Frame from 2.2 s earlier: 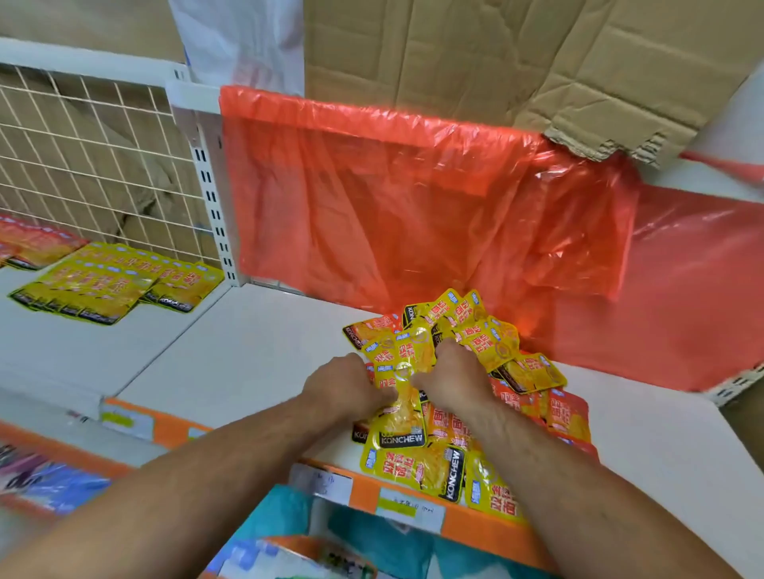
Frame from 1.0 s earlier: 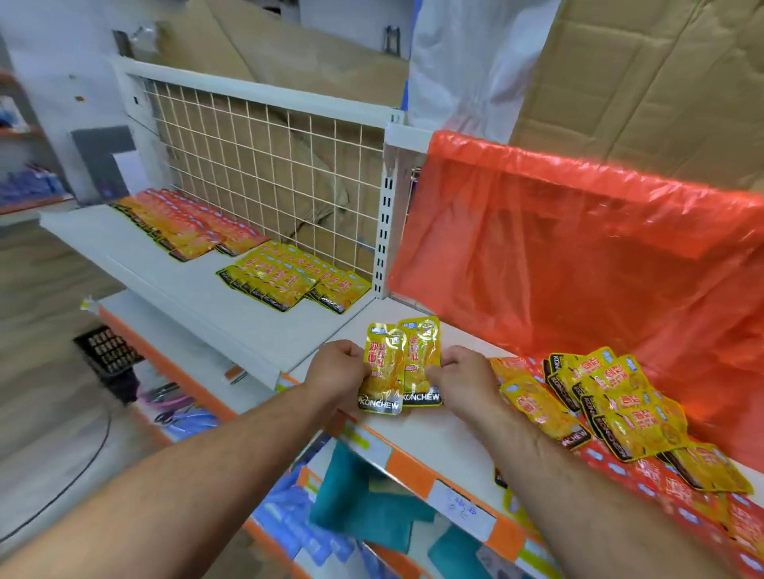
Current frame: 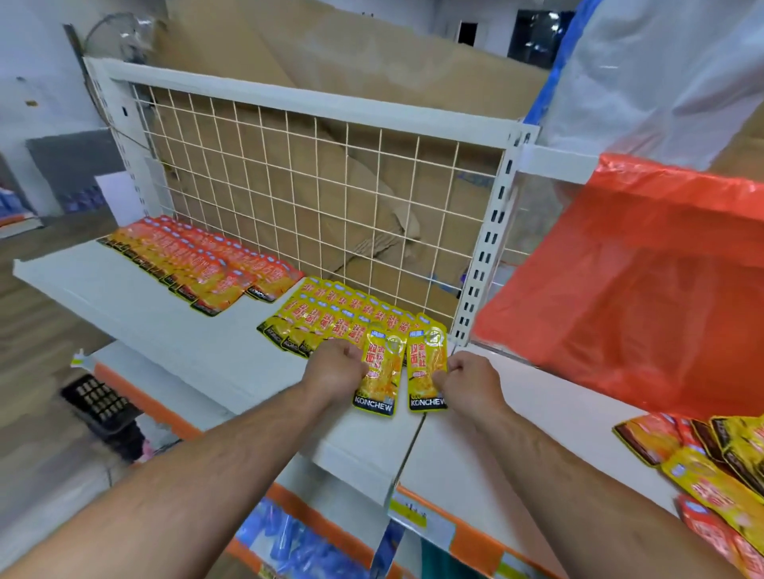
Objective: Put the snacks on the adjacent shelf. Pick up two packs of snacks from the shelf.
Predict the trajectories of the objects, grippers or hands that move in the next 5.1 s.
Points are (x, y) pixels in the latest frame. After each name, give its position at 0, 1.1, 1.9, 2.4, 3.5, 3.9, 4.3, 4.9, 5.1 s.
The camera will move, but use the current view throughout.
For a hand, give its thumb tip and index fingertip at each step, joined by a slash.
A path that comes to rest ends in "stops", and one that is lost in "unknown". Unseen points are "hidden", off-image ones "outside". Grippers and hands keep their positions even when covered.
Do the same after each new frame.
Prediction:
yellow snack pack: (380, 370) (376, 354) (362, 352) (359, 352) (358, 345) (358, 345) hidden hidden hidden
yellow snack pack: (426, 370) (418, 364) (388, 359) (386, 360) (383, 353) stops
left hand: (362, 368)/(355, 367) (356, 338)/(355, 331) (360, 320)/(361, 300) (361, 322)/(362, 303) (522, 481)/(545, 433) outside outside outside outside
right hand: (437, 374)/(450, 379) (422, 370)/(431, 371) (390, 359)/(402, 366) (388, 358)/(403, 364) (528, 500)/(581, 463) outside outside outside outside

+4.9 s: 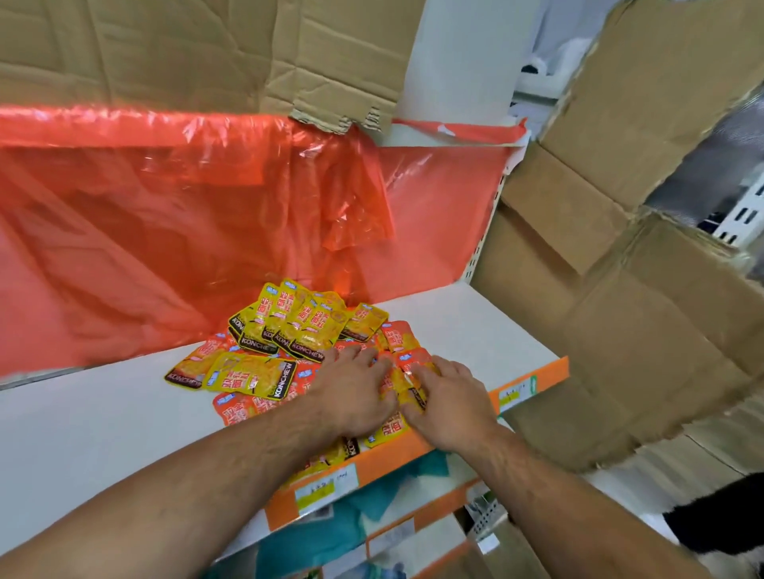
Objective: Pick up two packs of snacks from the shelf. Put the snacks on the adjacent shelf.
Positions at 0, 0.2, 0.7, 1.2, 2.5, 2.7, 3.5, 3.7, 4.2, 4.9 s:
red-orange snack pack: hidden hidden (397, 362) (386, 358) (217, 439) (54, 531) outside hidden outside outside
red-orange snack pack: (414, 369) (414, 369) (422, 368) (428, 363) (259, 402) (138, 467) outside outside outside outside
left hand: (395, 389)/(390, 353) (394, 380)/(378, 367) (392, 363)/(366, 366) (380, 363)/(367, 364) (200, 448)/(188, 442) (42, 536)/(26, 531) outside unknown
right hand: (401, 397)/(412, 357) (414, 391)/(419, 357) (418, 380)/(433, 360) (422, 373)/(437, 361) (264, 419)/(264, 401) (147, 478)/(157, 466) outside outside outside outside

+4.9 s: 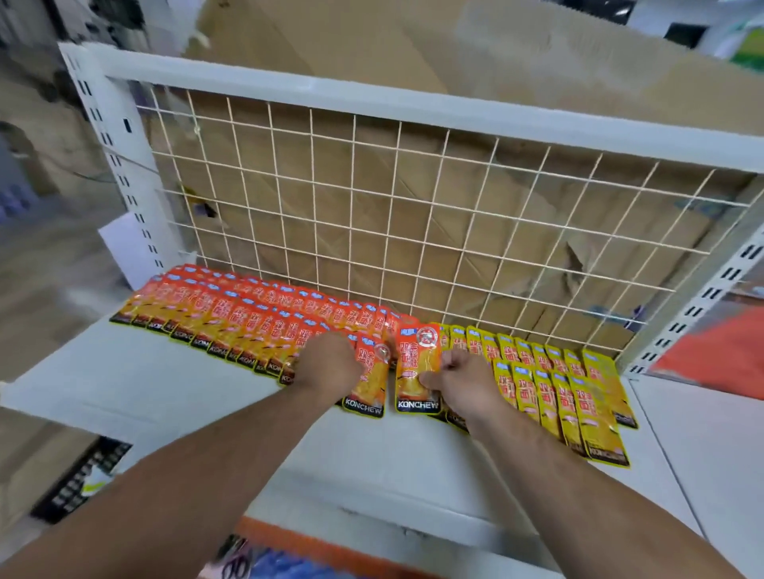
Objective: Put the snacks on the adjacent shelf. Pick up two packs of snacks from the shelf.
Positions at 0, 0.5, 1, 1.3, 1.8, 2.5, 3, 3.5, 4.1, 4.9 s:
red-orange snack pack: (369, 377) (364, 374) (353, 376) (352, 373) (355, 375) (360, 377) (364, 378) hidden hidden hidden
red-orange snack pack: (418, 368) (413, 376) (391, 377) (387, 378) (384, 381) (383, 375) stops
left hand: (358, 364)/(347, 371) (347, 360)/(341, 362) (364, 338)/(359, 313) (362, 342)/(356, 316) (365, 345)/(358, 319) (411, 367)/(414, 330) (599, 455)/(592, 402) outside outside outside
right hand: (423, 382)/(444, 372) (414, 386)/(429, 380) (393, 388)/(409, 372) (393, 374)/(405, 378) (397, 370)/(410, 371) (424, 379)/(442, 352) (604, 478)/(628, 429) outside outside outside

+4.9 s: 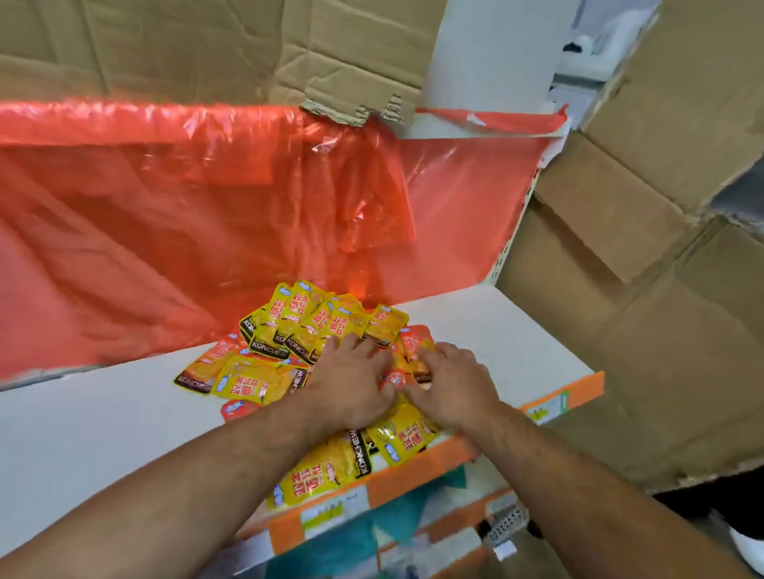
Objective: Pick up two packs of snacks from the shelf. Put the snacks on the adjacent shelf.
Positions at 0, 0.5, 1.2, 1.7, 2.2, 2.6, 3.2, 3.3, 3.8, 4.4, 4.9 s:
red-orange snack pack: (399, 382) (399, 382) (395, 388) (376, 366) (358, 355) (327, 383) outside outside outside hidden hidden
red-orange snack pack: hidden (392, 357) (392, 357) (399, 357) (394, 368) (363, 375) (52, 546) outside outside outside hidden
left hand: (397, 382)/(389, 360) (390, 389)/(367, 363) (380, 380)/(366, 368) (340, 336)/(341, 345) (347, 355)/(341, 347) (324, 383)/(307, 369) outside outside outside unknown
right hand: (401, 379)/(417, 348) (393, 387)/(408, 367) (401, 377)/(418, 373) (409, 356)/(413, 357) (399, 378)/(401, 367) (364, 385)/(383, 373) (66, 564)/(70, 561) outside outside unknown

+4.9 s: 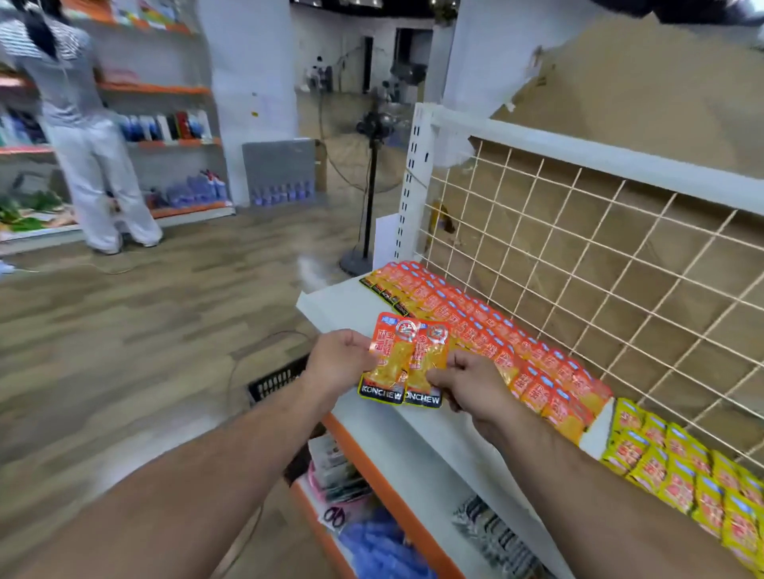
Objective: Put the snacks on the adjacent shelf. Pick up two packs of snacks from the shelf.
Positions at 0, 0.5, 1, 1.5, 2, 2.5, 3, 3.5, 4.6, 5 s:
red-orange snack pack: (388, 358) (359, 303) (363, 284) (363, 277) (355, 274) (353, 272) (353, 271) (358, 259) hidden hidden
red-orange snack pack: (429, 364) (391, 305) (397, 283) (385, 291) (373, 288) (373, 289) (373, 289) hidden hidden hidden
left hand: (377, 364)/(375, 356) (350, 305)/(349, 295) (354, 286)/(355, 279) (357, 279)/(354, 274) (355, 273)/(345, 272) (358, 259)/(369, 253) (359, 262)/(371, 258) (377, 284)/(399, 276) outside outside
right hand: (429, 381)/(453, 376) (392, 314)/(406, 310) (401, 292)/(398, 289) (385, 298)/(386, 298) (374, 293)/(378, 293) (378, 289)/(386, 295) (375, 287)/(389, 293) (376, 301)/(403, 293) outside outside

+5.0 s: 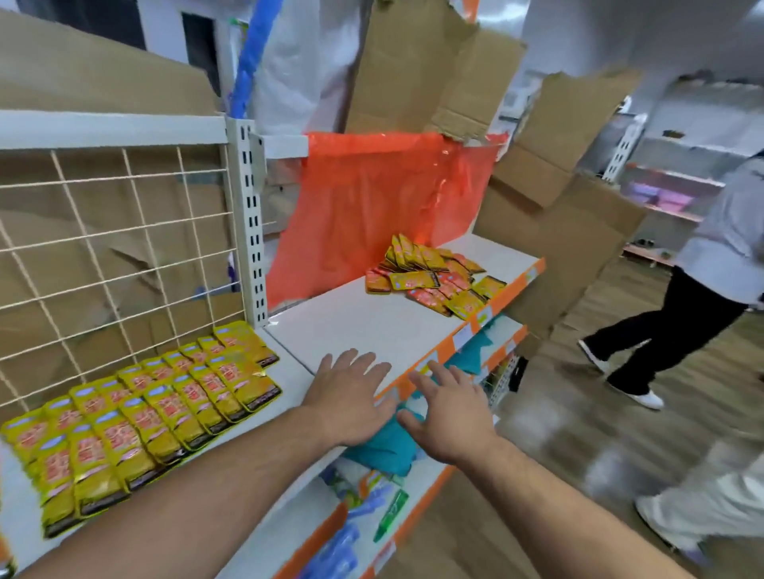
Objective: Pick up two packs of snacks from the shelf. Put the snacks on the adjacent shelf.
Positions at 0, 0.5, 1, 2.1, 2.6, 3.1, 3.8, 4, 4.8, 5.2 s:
yellow snack pack: (466, 304) (466, 304) (466, 304) (466, 304) (461, 307) (461, 298) (461, 297) (461, 299) (374, 364) (322, 368)
yellow snack pack: (489, 286) (489, 286) (489, 286) (489, 286) (487, 288) (488, 285) (494, 273) (488, 281) (405, 339) (360, 342)
left hand: (394, 390)/(390, 357) (459, 329)/(456, 308) (491, 294)/(478, 281) (478, 297)/(457, 290) (477, 305)/(451, 299) (464, 290)/(462, 287) (467, 282)/(461, 285) (460, 280)/(465, 285) (393, 370)/(378, 359) (335, 367)/(315, 366)
right hand: (397, 406)/(412, 366) (459, 341)/(468, 316) (498, 301)/(495, 283) (493, 289)/(478, 279) (489, 288)/(476, 275) (491, 287)/(481, 274) (484, 270)/(485, 266) (476, 279)/(481, 277) (399, 339)/(397, 337) (361, 344)/(359, 339)

